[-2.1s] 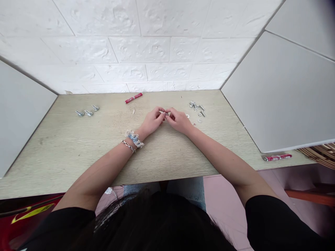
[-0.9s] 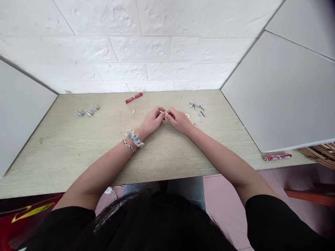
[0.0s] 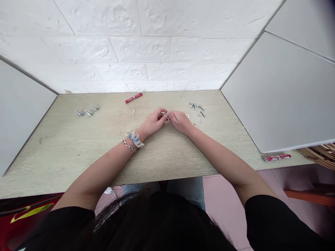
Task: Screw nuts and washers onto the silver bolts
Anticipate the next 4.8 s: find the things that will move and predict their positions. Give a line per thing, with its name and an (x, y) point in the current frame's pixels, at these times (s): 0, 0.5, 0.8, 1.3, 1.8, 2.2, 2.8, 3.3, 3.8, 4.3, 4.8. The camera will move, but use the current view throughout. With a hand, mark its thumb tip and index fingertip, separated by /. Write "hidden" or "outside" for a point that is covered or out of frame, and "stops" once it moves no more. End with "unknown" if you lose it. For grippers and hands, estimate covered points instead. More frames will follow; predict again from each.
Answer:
right hand: (167, 112)/(167, 121) (165, 114)/(168, 115) (166, 117)/(165, 113) (168, 112)/(167, 117) (166, 113)/(167, 121) (166, 113)/(167, 118) (166, 114)/(167, 118) (166, 115)/(167, 118) (166, 114)/(167, 117) (166, 115)/(166, 112) (172, 107)/(171, 121)

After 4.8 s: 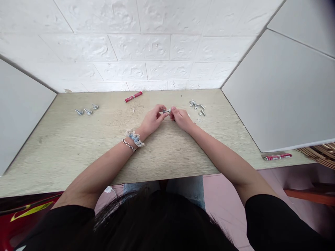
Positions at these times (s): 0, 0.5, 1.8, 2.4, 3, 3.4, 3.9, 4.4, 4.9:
left hand: (167, 114)/(165, 110) (167, 118)/(168, 113) (168, 119)/(169, 115) (168, 118)/(169, 115) (167, 118)/(168, 116) stops
right hand: (172, 106)/(171, 120) (171, 106)/(175, 121) (169, 109)/(170, 119) (168, 110)/(170, 119) (167, 112)/(172, 119) stops

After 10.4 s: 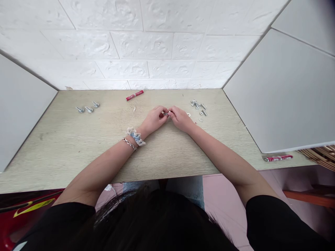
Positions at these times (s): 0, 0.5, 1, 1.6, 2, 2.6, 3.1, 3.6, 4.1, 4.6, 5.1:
right hand: (169, 113)/(167, 115) (169, 113)/(167, 114) (168, 113)/(167, 113) (168, 113)/(171, 118) (166, 114)/(170, 115) (167, 113)/(167, 112) (166, 113)/(168, 113) (169, 112)/(169, 114) (168, 110)/(174, 119) (168, 112)/(171, 116) (168, 113)/(169, 114)

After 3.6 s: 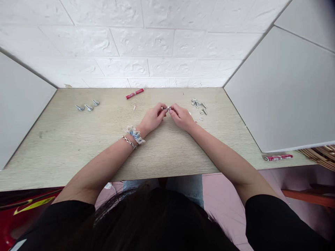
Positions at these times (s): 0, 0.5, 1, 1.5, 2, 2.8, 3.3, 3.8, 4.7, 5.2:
left hand: (166, 111)/(167, 110) (168, 113)/(168, 113) (168, 113)/(168, 113) (168, 113)/(168, 114) (168, 115)/(168, 118) (168, 118)/(167, 120) (167, 116)/(167, 120) (167, 114)/(168, 116) (168, 115)/(170, 116) (167, 111)/(167, 112)
right hand: (170, 111)/(169, 113) (168, 109)/(174, 118) (169, 111)/(171, 115) (169, 112)/(170, 113) (169, 111)/(170, 115) (168, 113)/(167, 116) (168, 113)/(169, 114) (169, 110)/(176, 117) (168, 113)/(170, 115) (175, 112)/(171, 109)

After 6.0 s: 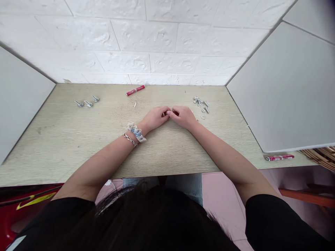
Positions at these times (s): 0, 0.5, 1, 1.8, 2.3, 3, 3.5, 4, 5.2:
right hand: (168, 112)/(175, 117) (169, 110)/(175, 118) (169, 111)/(173, 118) (169, 111)/(172, 116) (169, 109)/(174, 113) (169, 109)/(172, 110) (170, 108)/(175, 116) (172, 108)/(172, 107) (172, 111)/(170, 114)

